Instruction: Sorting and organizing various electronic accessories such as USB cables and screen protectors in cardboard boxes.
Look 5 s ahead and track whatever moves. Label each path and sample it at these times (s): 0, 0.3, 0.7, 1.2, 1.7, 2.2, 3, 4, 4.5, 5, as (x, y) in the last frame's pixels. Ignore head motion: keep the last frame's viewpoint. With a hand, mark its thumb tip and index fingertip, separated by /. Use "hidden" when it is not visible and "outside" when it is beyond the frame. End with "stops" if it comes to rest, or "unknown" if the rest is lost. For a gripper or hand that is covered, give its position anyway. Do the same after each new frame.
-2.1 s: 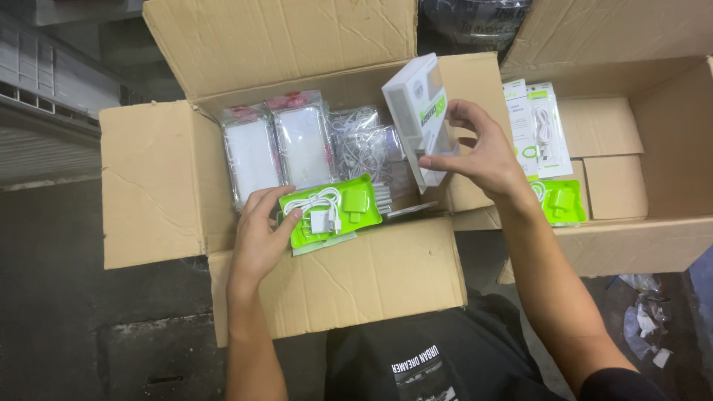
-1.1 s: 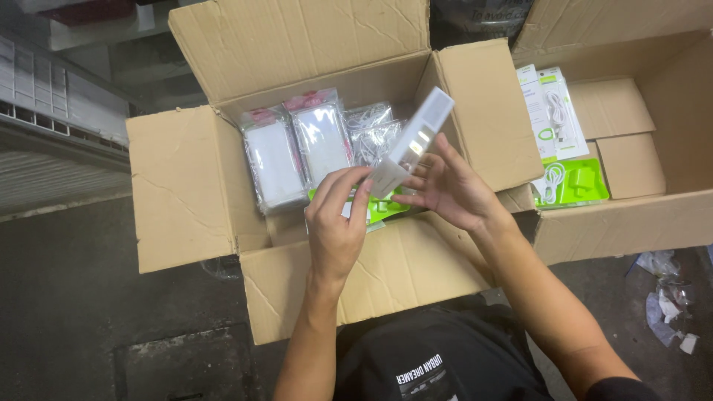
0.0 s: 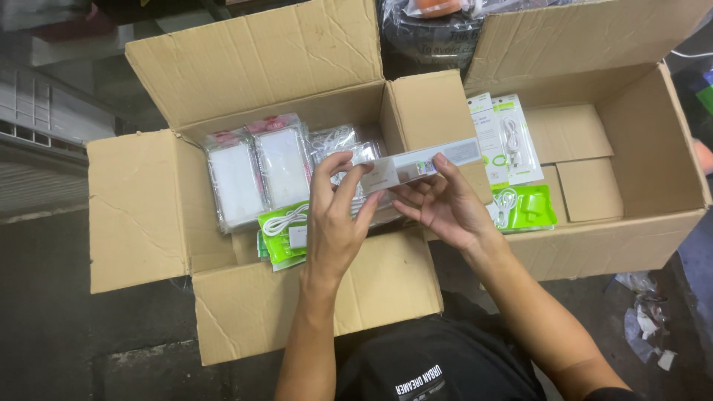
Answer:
clear USB charger box: (421, 165) (421, 164) (425, 158) (420, 137) (430, 136) (411, 173) (398, 167) (404, 165) (428, 152) (547, 114)
green tray with white charger and cable: (295, 232) (295, 232) (295, 232) (295, 232) (295, 232) (309, 224) (294, 192) (381, 189) (423, 180) (537, 132)
left hand: (380, 194)/(367, 167) (381, 198)/(365, 173) (385, 190)/(369, 163) (380, 189)/(360, 170) (320, 196)/(314, 177) (295, 233)/(277, 202) (283, 205)/(267, 180) (373, 207)/(346, 188) (436, 197)/(417, 167) (544, 153)/(494, 114)
right hand: (442, 157)/(406, 161) (441, 156)/(407, 163) (441, 153)/(412, 152) (443, 161)/(429, 145) (444, 157)/(446, 135) (428, 180)/(419, 168) (414, 172)/(407, 159) (390, 210)/(412, 169) (444, 178)/(439, 153) (548, 131)/(539, 120)

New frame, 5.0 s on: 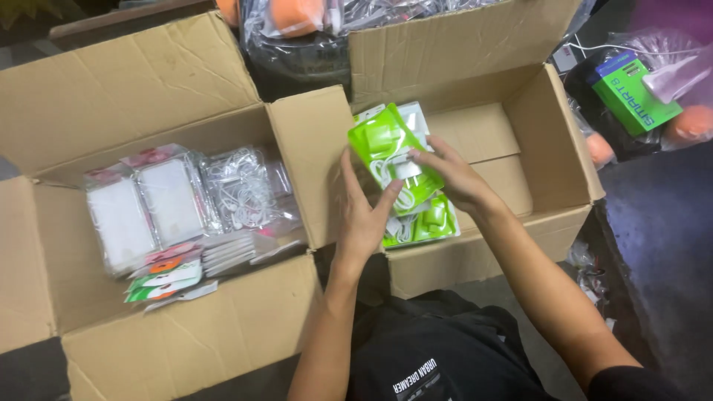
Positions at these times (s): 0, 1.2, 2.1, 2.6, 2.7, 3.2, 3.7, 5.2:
clear USB charger box: (408, 139) (445, 152) hidden hidden hidden hidden hidden hidden
green tray with white charger and cable: (396, 159) (442, 130) stops
left hand: (399, 182)/(350, 147) (413, 173)/(403, 153) (411, 171)/(405, 150) (293, 198)/(294, 181) (263, 206)/(269, 192) (222, 254)/(223, 234) (219, 257)/(221, 237) (218, 243)/(219, 223)
right hand: (416, 154)/(415, 139) (447, 132)/(439, 124) (432, 149)/(436, 121) (333, 201)/(323, 189) (312, 211)/(303, 202) (277, 258)/(277, 251) (238, 256)/(241, 236) (235, 231)/(242, 226)

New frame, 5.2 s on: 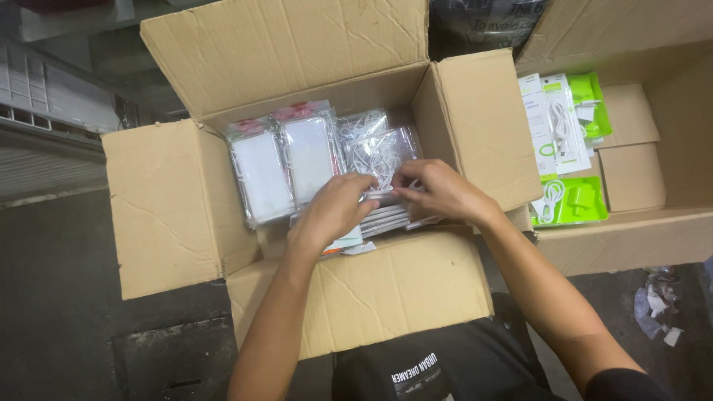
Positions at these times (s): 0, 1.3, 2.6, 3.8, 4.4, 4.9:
Full Glass screen protector case: (381, 196) (438, 163) (476, 173) (459, 167) (456, 158) (452, 150)
left hand: (377, 202)/(376, 182) (414, 186)/(405, 176) (475, 210)/(469, 181) (476, 191)/(461, 168) (393, 178)/(380, 152) (488, 219)/(471, 188)
right hand: (396, 192)/(399, 187) (494, 135)/(486, 118) (485, 200)/(468, 143) (461, 185)/(445, 153) (500, 155)/(444, 140) (490, 152)/(448, 131)

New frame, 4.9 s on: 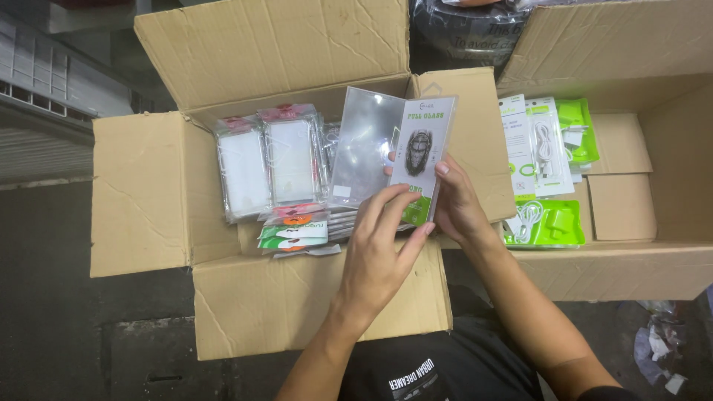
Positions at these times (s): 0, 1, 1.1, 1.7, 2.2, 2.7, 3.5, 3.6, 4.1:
Full Glass screen protector case: (403, 158) (406, 156) (405, 156) (389, 162) (394, 160) (404, 162) (398, 174) (392, 174) (397, 181)
left hand: (429, 226)/(414, 195) (437, 233)/(413, 190) (435, 231)/(410, 187) (420, 214)/(392, 173) (377, 208)/(375, 178) (429, 220)/(417, 185) (343, 201)/(328, 175) (338, 201)/(325, 180) (340, 209)/(334, 179)
right hand: (438, 162)/(409, 141) (456, 157)/(402, 143) (453, 157)/(401, 146) (425, 174)/(397, 165) (432, 172)/(411, 161) (431, 174)/(415, 165) (422, 191)/(420, 161) (420, 193)/(424, 164) (431, 200)/(438, 167)

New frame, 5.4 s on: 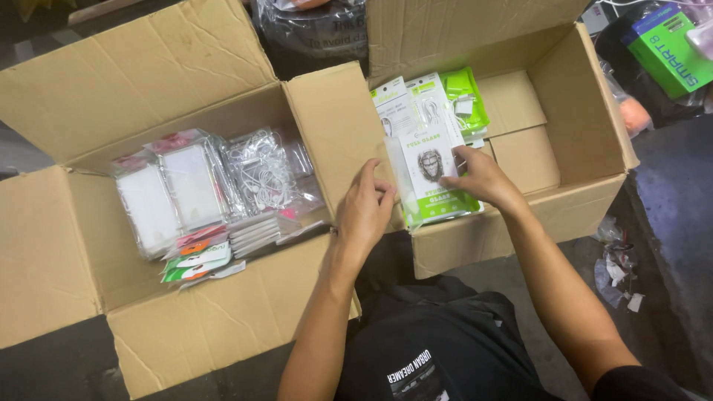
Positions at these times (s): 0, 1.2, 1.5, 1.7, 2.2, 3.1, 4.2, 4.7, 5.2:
Full Glass screen protector case: (430, 173) (418, 181) (424, 180) stops
Full Glass screen protector case: hidden hidden hidden hidden (245, 224) (223, 204) (247, 221) (231, 229) (236, 228)
left hand: (392, 189)/(377, 161) (372, 188)/(353, 159) (283, 189)/(275, 170) (244, 211)/(245, 203) (235, 231)/(233, 225) (212, 245)/(183, 220) (208, 261)/(195, 242) (237, 272)/(234, 233) (231, 273)/(229, 232)
right hand: (443, 183)/(449, 156) (393, 178)/(386, 155) (321, 187)/(310, 170) (287, 212)/(277, 200) (259, 222)/(252, 214) (251, 184)/(238, 172) (290, 201)/(282, 195) (243, 259)/(238, 222) (253, 256)/(254, 213)

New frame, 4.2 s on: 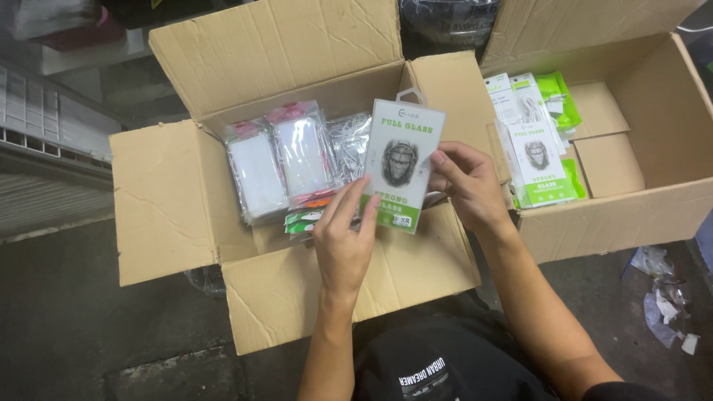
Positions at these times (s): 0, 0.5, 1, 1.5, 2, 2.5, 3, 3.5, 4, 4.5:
Full Glass screen protector case: (401, 166) (396, 167) (399, 168) (400, 172) (401, 172) (402, 169) (410, 166) (404, 168) (415, 161) (442, 148)
left hand: (369, 196)/(360, 177) (401, 206)/(389, 175) (403, 203)/(397, 168) (398, 194)/(399, 175) (395, 191)/(397, 175) (405, 197)/(399, 173) (386, 195)/(385, 176) (339, 194)/(348, 177) (362, 187)/(342, 162) (396, 176)/(386, 154)
right hand: (439, 154)/(425, 150) (407, 196)/(404, 161) (404, 199)/(407, 160) (405, 204)/(408, 163) (406, 201)/(405, 164) (413, 190)/(406, 163) (425, 180)/(413, 158) (453, 168)/(425, 157) (442, 167)/(430, 154) (471, 155)/(461, 133)

